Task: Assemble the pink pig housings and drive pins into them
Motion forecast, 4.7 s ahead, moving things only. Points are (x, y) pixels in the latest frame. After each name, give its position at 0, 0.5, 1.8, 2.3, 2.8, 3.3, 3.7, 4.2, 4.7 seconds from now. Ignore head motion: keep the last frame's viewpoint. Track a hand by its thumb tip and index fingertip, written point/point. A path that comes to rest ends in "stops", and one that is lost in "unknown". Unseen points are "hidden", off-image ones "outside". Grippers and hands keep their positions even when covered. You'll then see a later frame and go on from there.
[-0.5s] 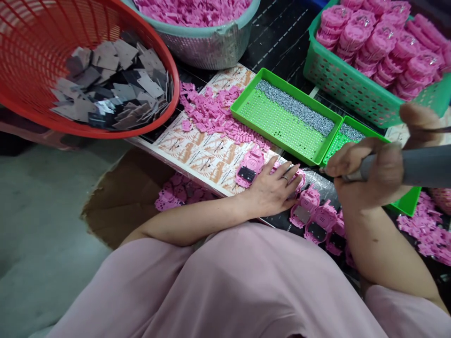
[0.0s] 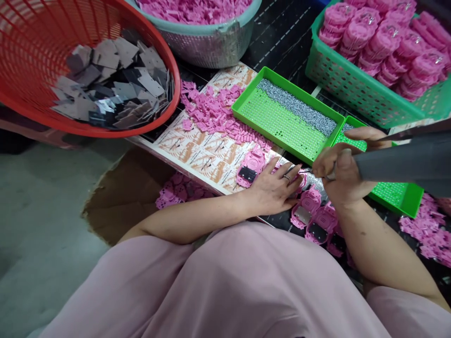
gray electric screwdriver: (391, 165) (394, 117) (447, 190) (448, 138) (409, 119) (411, 117) (446, 161) (402, 177) (415, 123)
pink pig housing with gray plate: (295, 180) (297, 177) (291, 184) (273, 187) stops
pink pig housing with gray plate: (305, 208) (305, 208) (305, 208) (308, 207) (301, 191) stops
left hand: (299, 199)/(302, 178) (298, 198)/(303, 179) (290, 195)/(294, 173) (313, 230)/(316, 195) (303, 207)/(304, 181) stops
right hand: (338, 153)/(349, 137) (359, 100)/(353, 98) outside/(402, 183) (427, 112)/(404, 105) (371, 105)/(372, 102) (366, 109)/(368, 105) (444, 127)/(413, 136) (347, 161)/(339, 162) (392, 95)/(368, 109)

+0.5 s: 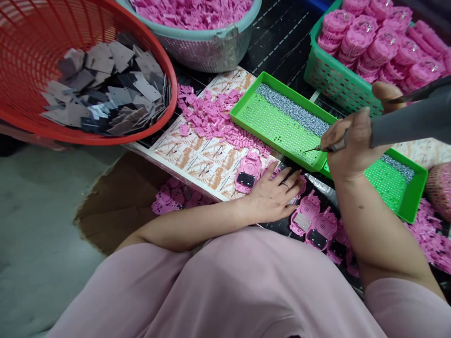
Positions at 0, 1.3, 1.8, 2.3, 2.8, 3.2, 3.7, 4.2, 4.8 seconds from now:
gray electric screwdriver: (391, 129) (448, 208) (445, 152) (407, 131) (409, 129) (446, 177) (401, 189) (413, 135) (405, 130)
pink pig housing with gray plate: (296, 185) (290, 191) (272, 196) stops
pink pig housing with gray plate: (304, 215) (304, 215) (307, 213) (299, 196) stops
left hand: (297, 204)/(301, 184) (288, 201)/(293, 178) (312, 236)/(315, 201) (302, 214)/(302, 187) stops
right hand: (357, 111)/(350, 108) outside/(402, 197) (425, 127)/(402, 116) (369, 117)/(370, 112) (364, 121)/(365, 115) (443, 144)/(412, 150) (346, 172)/(337, 172) (390, 108)/(366, 119) (365, 116)/(372, 108)

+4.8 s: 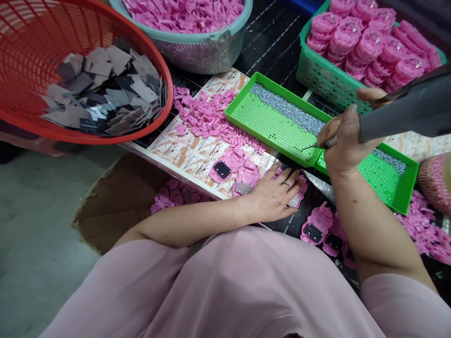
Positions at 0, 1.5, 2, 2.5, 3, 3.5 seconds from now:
gray electric screwdriver: (388, 120) outside outside (437, 185) (395, 131) (407, 157)
pink pig housing with gray plate: (296, 191) (285, 190) (270, 179) stops
pink pig housing with black plate: (317, 225) (317, 225) (317, 222) (294, 198) (289, 194) (291, 193)
left hand: (298, 209)/(300, 183) (288, 204)/(290, 178) (313, 246)/(330, 219) (298, 221)/(307, 194) (295, 219)/(299, 186) (294, 214)/(299, 181)

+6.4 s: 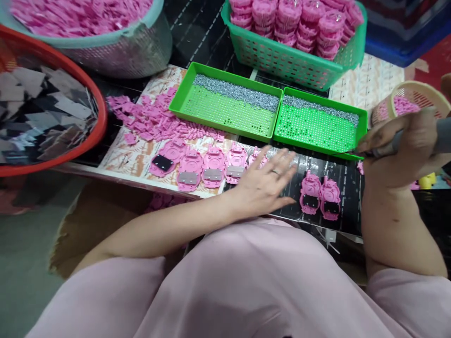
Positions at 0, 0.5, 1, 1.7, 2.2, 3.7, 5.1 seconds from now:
gray electric screwdriver: (384, 136) (416, 147) (361, 79) (312, 73) (326, 118) hidden (376, 119)
pink pig housing with black plate: (310, 193) (300, 182) (281, 172) (275, 179) stops
pink pig housing with black plate: (330, 199) (321, 191) (300, 184) (295, 182) stops
left hand: (295, 201)/(296, 169) (326, 215)/(334, 199) (301, 205)/(310, 189) (273, 175)/(273, 165) (277, 184)/(281, 167) (275, 163)/(269, 163) (271, 163)/(269, 164)

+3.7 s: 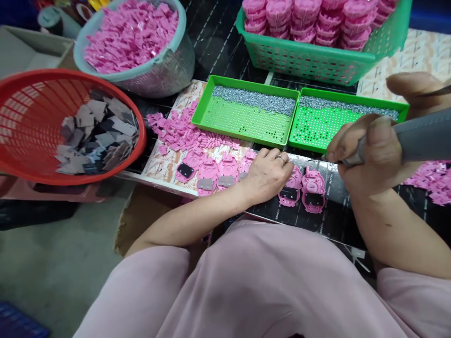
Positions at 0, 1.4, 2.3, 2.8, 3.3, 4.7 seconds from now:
gray electric screwdriver: hidden (421, 133) (371, 149) (335, 156) (338, 105) (379, 156)
left hand: (290, 170)/(285, 169) (287, 169)/(285, 169) (296, 190)/(295, 170) (298, 203)/(296, 170) (299, 204)/(296, 169) (296, 199)/(294, 170)

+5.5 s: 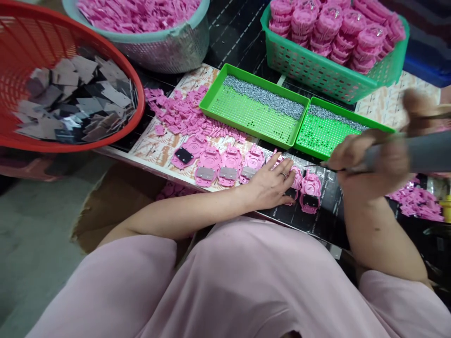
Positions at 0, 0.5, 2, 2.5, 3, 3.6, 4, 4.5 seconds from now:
gray electric screwdriver: (405, 156) hidden (435, 192) (446, 203) (426, 180) (414, 126) (365, 58) (402, 110)
left hand: (294, 202)/(294, 171) (314, 205)/(312, 176) (317, 184)/(306, 182) (317, 186)/(307, 185) (315, 195)/(314, 176) (313, 200)/(310, 180) (315, 200)/(313, 178) (297, 159)/(294, 151)

